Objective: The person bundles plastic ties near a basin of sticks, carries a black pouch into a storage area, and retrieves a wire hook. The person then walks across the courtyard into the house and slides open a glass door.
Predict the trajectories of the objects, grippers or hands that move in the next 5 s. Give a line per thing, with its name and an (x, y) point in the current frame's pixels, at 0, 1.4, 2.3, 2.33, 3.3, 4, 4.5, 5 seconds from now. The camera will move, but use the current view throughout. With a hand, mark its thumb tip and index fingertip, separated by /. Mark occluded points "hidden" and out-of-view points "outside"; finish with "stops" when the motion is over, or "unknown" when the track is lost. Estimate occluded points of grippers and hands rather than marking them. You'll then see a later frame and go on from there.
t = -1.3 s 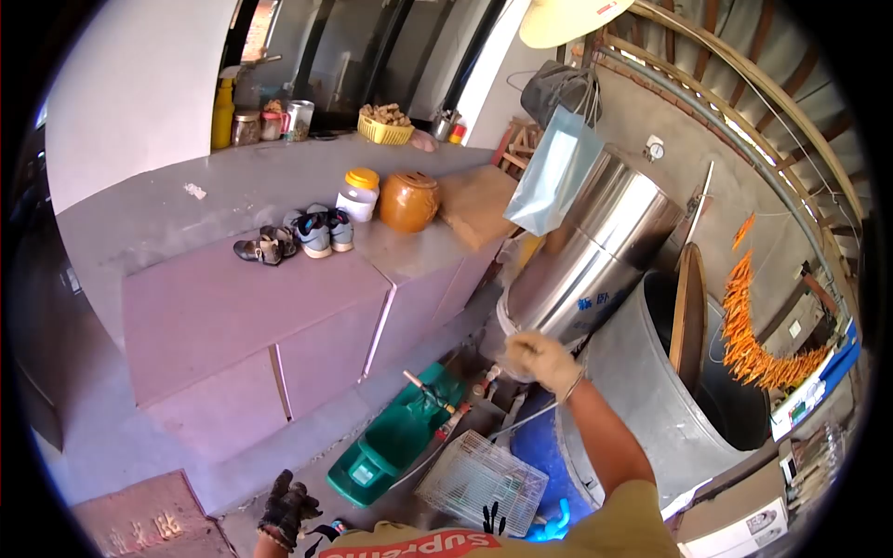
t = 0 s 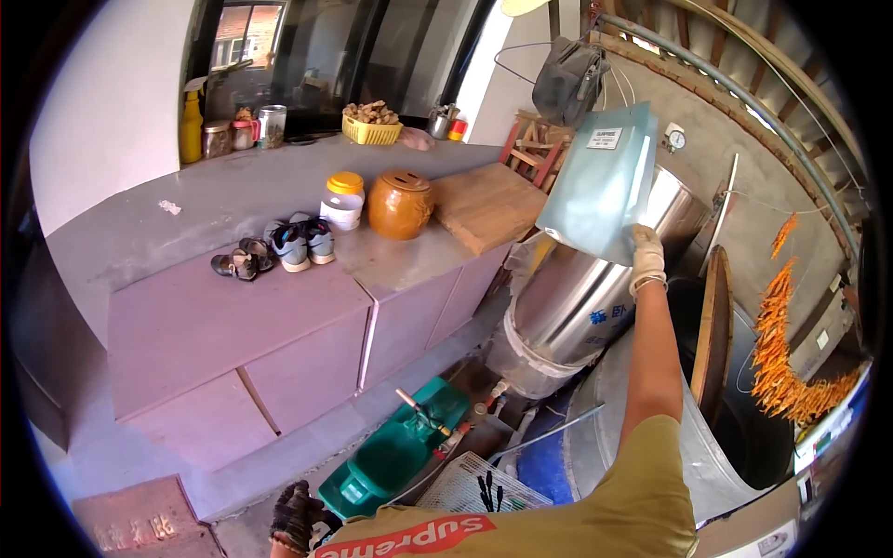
light blue plastic gift bag: (600, 184) (662, 175) (692, 200) (699, 199) (668, 238) (644, 225) (644, 225) (660, 241)
black pouch with green logo: (568, 81) (568, 81) (568, 81) (568, 81) (568, 81) (568, 81) (626, 116) (621, 123)
left hand: (301, 487)/(304, 487) (318, 488)/(312, 475) (302, 474)/(312, 475) (301, 474)/(311, 475) (311, 498)/(311, 496) (291, 478)/(300, 478) (289, 465)/(298, 464) (336, 400)/(335, 398)
right hand: (636, 226)/(632, 227) (718, 210)/(718, 213) (745, 241)/(744, 246) (752, 244)/(752, 249) (713, 290)/(713, 293) (599, 164)/(635, 162) (606, 146)/(623, 144) (649, 124)/(659, 101)

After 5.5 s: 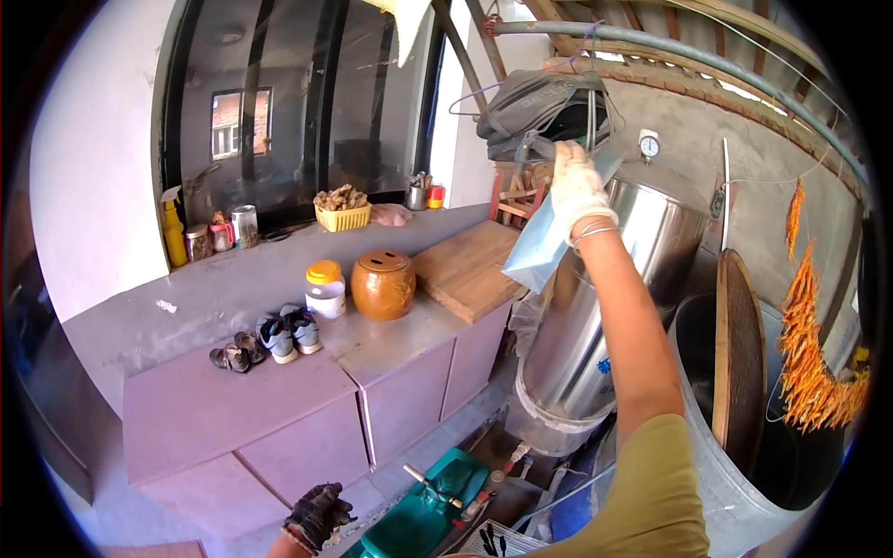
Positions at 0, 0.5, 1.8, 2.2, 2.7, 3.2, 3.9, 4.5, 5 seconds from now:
light blue plastic gift bag: (547, 240) (667, 249) (560, 282) (609, 271) (587, 265) (577, 257) (569, 299) (564, 286) (564, 286)
black pouch with green logo: (541, 114) (555, 122) (551, 150) (591, 151) (589, 153) (576, 151) (544, 165) (549, 147) (549, 147)
left hand: (334, 493)/(337, 489) (344, 496)/(349, 494) (322, 507)/(328, 508) (321, 505)/(329, 507) (325, 510)/(332, 510) (326, 511)/(334, 513) (287, 535)/(294, 534) (250, 553)/(256, 555) outside
right hand: (560, 164)/(558, 146) (554, 187)/(563, 166) (548, 122)/(570, 99) (609, 163)/(627, 148) (619, 159)/(643, 158) (633, 159)/(647, 158) (560, 182)/(571, 149) outside/(418, 555) outside/(452, 554)

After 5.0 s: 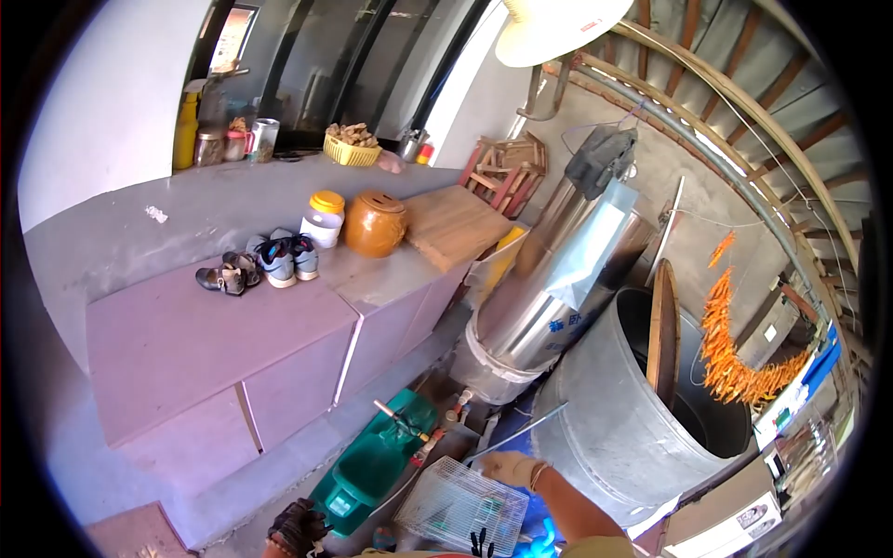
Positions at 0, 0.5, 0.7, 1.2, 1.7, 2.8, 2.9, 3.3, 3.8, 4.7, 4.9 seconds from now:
purple wire hanger: (593, 133) (593, 133) (593, 133) (593, 133) (627, 135) (639, 167) (639, 170) (662, 174) (669, 172) (387, 407) (334, 439)
left hand: (308, 503)/(313, 511) (279, 506)/(293, 512) (278, 501)/(293, 511) (305, 478)/(314, 482) (303, 495)/(312, 488) (311, 495)/(321, 487) (312, 499)/(322, 489) (318, 504)/(322, 492) (306, 486)/(317, 480) (384, 430)/(397, 427) (371, 426)/(395, 431)
right hand: (485, 476)/(481, 462) (590, 287)/(588, 275) (625, 225)/(623, 222) (613, 139)/(633, 147) (628, 135)/(634, 135) (645, 167)/(654, 164) (644, 170)/(652, 167) (635, 165)/(647, 158) (658, 164)/(659, 160) (437, 403)/(430, 394) (412, 455)/(406, 444)

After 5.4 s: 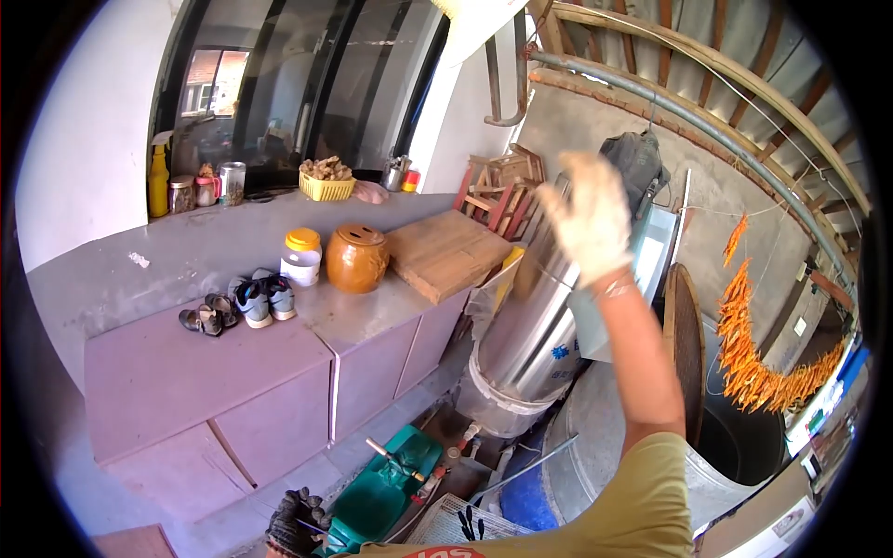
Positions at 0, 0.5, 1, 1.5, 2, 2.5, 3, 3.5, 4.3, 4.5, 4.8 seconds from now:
light blue plastic gift bag: (635, 272) (590, 270) (600, 276) (582, 226) (562, 310) (550, 505) outside hidden hidden hidden hidden
black pouch with green logo: (635, 167) (606, 176) (605, 176) (611, 141) (509, 338) outside outside hidden hidden hidden hidden
purple wire hanger: (279, 513) (266, 508) (259, 528) (275, 518) (256, 505) (302, 547) outside outside hidden hidden hidden
left hand: (287, 492)/(303, 495) (288, 499)/(301, 497) (274, 513)/(286, 510) (289, 506)/(301, 495) (284, 500)/(295, 504) (324, 543)/(330, 548) outside outside unknown
right hand: (549, 192)/(569, 162) (607, 173)/(644, 155) (619, 179)/(657, 172) (639, 159)/(668, 158) (590, 376)/(602, 340) outside unknown

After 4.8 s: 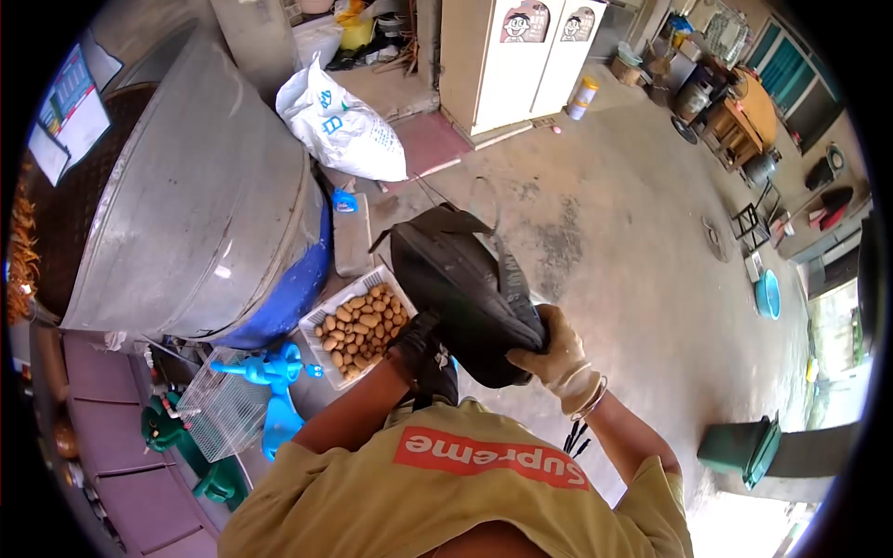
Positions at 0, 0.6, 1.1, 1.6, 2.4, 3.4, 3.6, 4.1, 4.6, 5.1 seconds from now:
light blue plastic gift bag: hidden hidden hidden hidden hidden (406, 4) outside outside outside outside
black pouch with green logo: (465, 293) (493, 125) (486, 94) (450, 69) (395, 50) outside outside outside outside outside
purple wire hanger: (426, 335) hidden hidden hidden hidden outside (340, 7) outside outside outside
left hand: (443, 313)/(455, 302) (464, 131)/(479, 134) (469, 92)/(471, 95) (433, 64)/(435, 67) (375, 28)/(379, 33) outside/(375, 1) (355, 7)/(357, 9) outside outside outside
right hand: (514, 354)/(530, 314) (549, 120)/(536, 117) (538, 76)/(533, 74) (490, 39)/(485, 38) (421, 53)/(418, 58) outside outside outside outside outside

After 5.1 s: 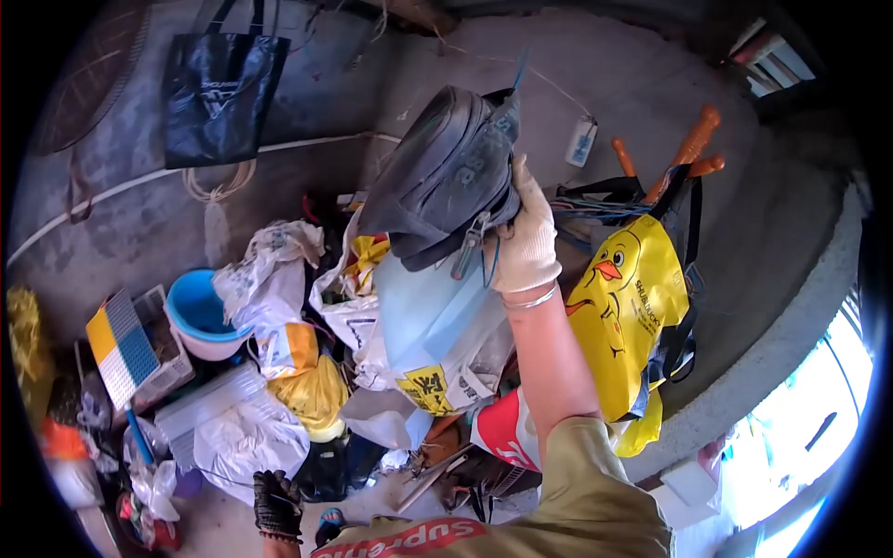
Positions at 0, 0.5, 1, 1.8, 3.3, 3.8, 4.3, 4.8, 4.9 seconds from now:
light blue plastic gift bag: (430, 310) (465, 249) (436, 288) (436, 288) hidden hidden hidden hidden hidden
black pouch with green logo: (444, 179) (542, 150) (507, 180) hidden hidden hidden hidden hidden hidden
purple wire hanger: (251, 485) (241, 424) (309, 448) (445, 472) outside (601, 541) (602, 549) (592, 510) (595, 503)
left hand: (253, 476)/(267, 476) (247, 417)/(256, 423) (277, 412)/(289, 416) (449, 500)/(452, 504) outside (590, 550)/(590, 552) (593, 553)/(591, 555) (581, 530)/(578, 523) (585, 525)/(582, 516)
right hand: (522, 164)/(504, 172) (598, 166)/(577, 164) (539, 219)/(551, 214) (537, 523)/(539, 515) outside outside outside stops

